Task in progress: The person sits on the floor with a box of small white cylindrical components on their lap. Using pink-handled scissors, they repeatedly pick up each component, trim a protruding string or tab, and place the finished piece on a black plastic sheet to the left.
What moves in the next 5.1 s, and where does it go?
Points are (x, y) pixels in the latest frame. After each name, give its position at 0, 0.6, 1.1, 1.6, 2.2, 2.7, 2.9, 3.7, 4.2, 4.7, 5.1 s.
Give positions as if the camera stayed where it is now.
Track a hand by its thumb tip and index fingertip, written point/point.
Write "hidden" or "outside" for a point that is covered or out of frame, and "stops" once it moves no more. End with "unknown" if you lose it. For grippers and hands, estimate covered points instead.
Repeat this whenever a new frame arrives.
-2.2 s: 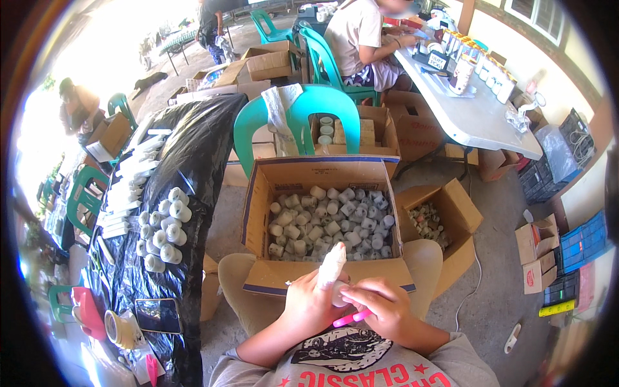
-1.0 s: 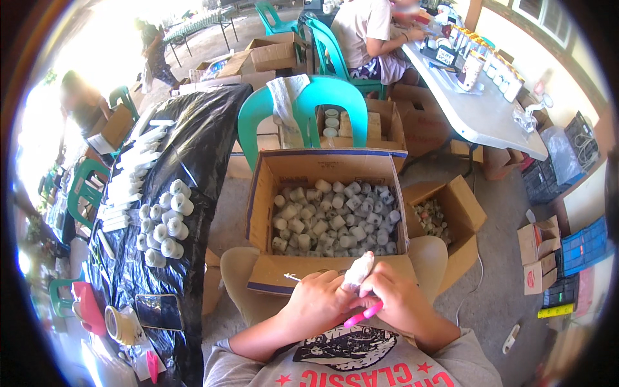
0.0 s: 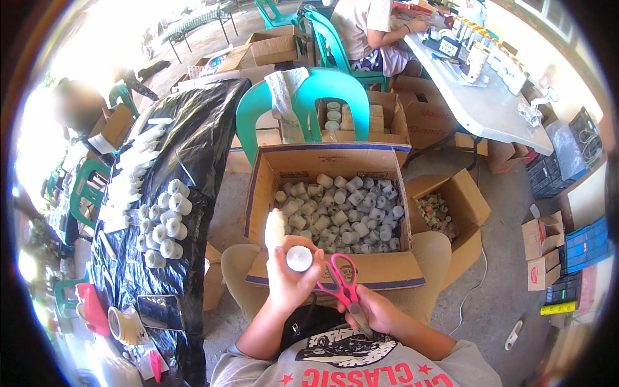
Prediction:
pink-handled scissors: (347, 295) (455, 321) (457, 293) (346, 269) (371, 292) (354, 298) (351, 296) (378, 322) (390, 308) (386, 301) (380, 307)
small white candle: (299, 258) (318, 266) (320, 268) (307, 266) (288, 242) (291, 246) (298, 246) (335, 309) (164, 270) (163, 261) (166, 260)
white wick string: hidden hidden hidden hidden (317, 224) (323, 226) (332, 228) hidden hidden (370, 281) (361, 293)
left hand: (319, 255)/(303, 247) (335, 258)/(316, 241) (331, 258)/(302, 226) (327, 255)/(304, 238) (273, 228)/(297, 216) (276, 229)/(303, 218) (282, 230)/(309, 218) (342, 296)/(352, 251) (176, 271)/(145, 261) (175, 260)/(157, 250) (308, 224)/(314, 218)
right hand: (356, 288)/(345, 293) (431, 330)/(433, 310) (370, 291)/(373, 283) (355, 272)/(355, 255) (384, 295)/(361, 276) (352, 325)/(331, 276) (346, 323)/(330, 275) (372, 314)/(357, 286) (383, 284)/(376, 273) (381, 285)/(378, 277) (373, 298)/(369, 286)

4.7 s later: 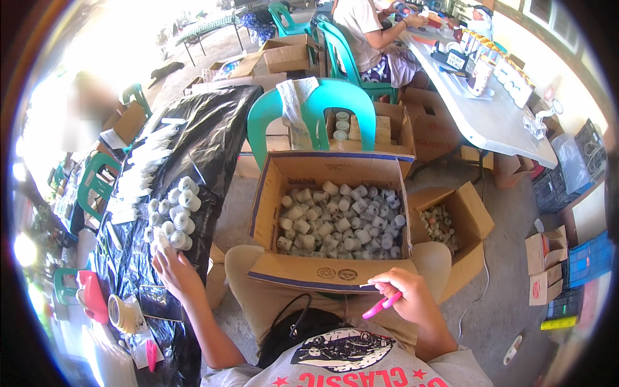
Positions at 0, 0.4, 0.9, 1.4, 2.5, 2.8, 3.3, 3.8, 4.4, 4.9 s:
pink-handled scissors: (382, 305) (376, 309) (390, 303) (374, 311) (390, 305) (380, 307) (377, 303) (366, 309) (361, 313) (362, 315)
small white candle: hidden hidden (323, 222) (327, 276) hidden hidden hidden hidden hidden hidden
small white candle: hidden hidden hidden hidden hidden (308, 245) (330, 254) (329, 274) (333, 281) (335, 288)
white wick string: (368, 284) (359, 296) (374, 288) (356, 288) (382, 281) (372, 286) (368, 284) (355, 282) (353, 288) hidden
left hand: (180, 254)/(164, 243) (312, 229)/(318, 223) (317, 235)/(315, 219) (304, 276)/(331, 237) (314, 248)/(308, 230) (309, 254)/(307, 236) (338, 269)/(322, 222) (308, 270)/(331, 237) (322, 288)/(327, 236) (337, 308)/(324, 239)
right hand: (379, 288)/(376, 281) (370, 300)/(367, 289) (383, 291)/(383, 282) (365, 295)/(373, 282) (389, 287)/(394, 282) (380, 291)/(386, 284) (378, 287)/(382, 283) (363, 286)/(373, 284) (358, 290)/(368, 288) (355, 299)/(363, 289)

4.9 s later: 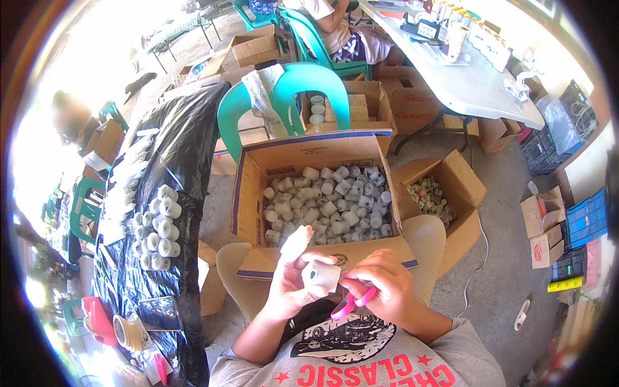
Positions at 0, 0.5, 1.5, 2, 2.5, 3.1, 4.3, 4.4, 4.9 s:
pink-handled scissors: (353, 302) (356, 303) (363, 305) (362, 301) (357, 305) (389, 308) (332, 290) (357, 261) (339, 267)
small white candle: (321, 277) (328, 284) (326, 283) (327, 281) (327, 281) (311, 267) (313, 266) (305, 262) (314, 262)
left hand: (325, 298)/(303, 227) (341, 311)/(304, 229) (338, 304)/(288, 233) (337, 303)/(289, 232) (336, 302)/(303, 235) (297, 252)/(318, 235) (287, 246)/(302, 234) (286, 245)/(299, 231) (292, 240)/(302, 225)
right hand: (345, 285)/(350, 275) (352, 289)/(354, 279) (352, 288)/(354, 278) (350, 287)/(357, 277) (342, 293)/(348, 278) (376, 288)/(378, 279) (350, 293)/(355, 280) (357, 285)/(363, 273) (355, 282)/(361, 283)

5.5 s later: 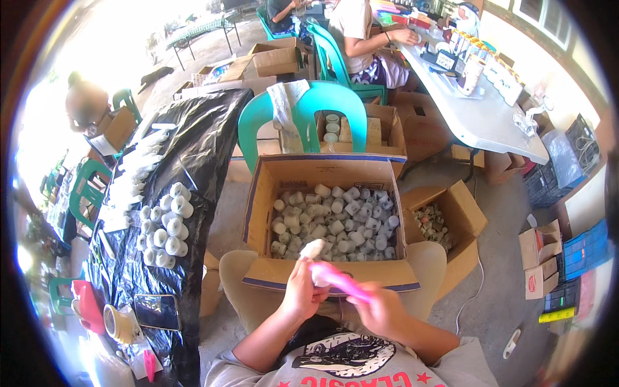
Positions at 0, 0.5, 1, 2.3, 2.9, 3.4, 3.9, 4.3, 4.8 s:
pink-handled scissors: (344, 283) (337, 281) (416, 260) (445, 340) (436, 353) (359, 332) (373, 306) (383, 303) (373, 306)
small white candle: (320, 276) (314, 276) (319, 267) (312, 273) (308, 274) (307, 283) (287, 264) (285, 265) (276, 259)
left hand: (303, 256)/(315, 244) (300, 258)/(310, 244) (308, 265)/(314, 242) (298, 255)/(314, 246) (292, 256)/(302, 243) (293, 261)/(304, 241) (267, 246)/(291, 233) (270, 256)/(275, 234) (270, 253)/(269, 231)
right hand: (347, 303)/(362, 306) (353, 300)/(359, 295) (395, 280)/(392, 274) (391, 327)/(391, 322) (341, 321)/(351, 316) (348, 329)/(349, 310) (358, 311)/(359, 291) (374, 312)/(376, 293) (384, 335)/(377, 313)

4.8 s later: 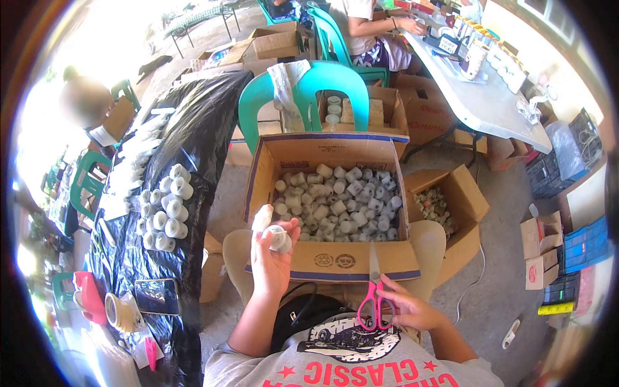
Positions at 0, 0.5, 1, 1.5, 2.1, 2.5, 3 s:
pink-handled scissors: (375, 288) (374, 287) (379, 285) (358, 304) (372, 306) (363, 310) (378, 292)
small white candle: (278, 239) (275, 240) (286, 245) (297, 260) (308, 268) (302, 271) (280, 257)
left hand: (270, 233)/(270, 210) (273, 238)/(260, 213) (277, 241)/(273, 214) (300, 261)/(293, 215) (319, 274)/(318, 223) (312, 279)/(314, 227) (295, 264)/(289, 212)
right hand: (387, 318)/(380, 296) (373, 311)/(383, 275) (387, 318)/(364, 287) (388, 332)/(342, 313) (390, 334)/(356, 308) (376, 341)/(346, 312) (386, 319)/(382, 280)

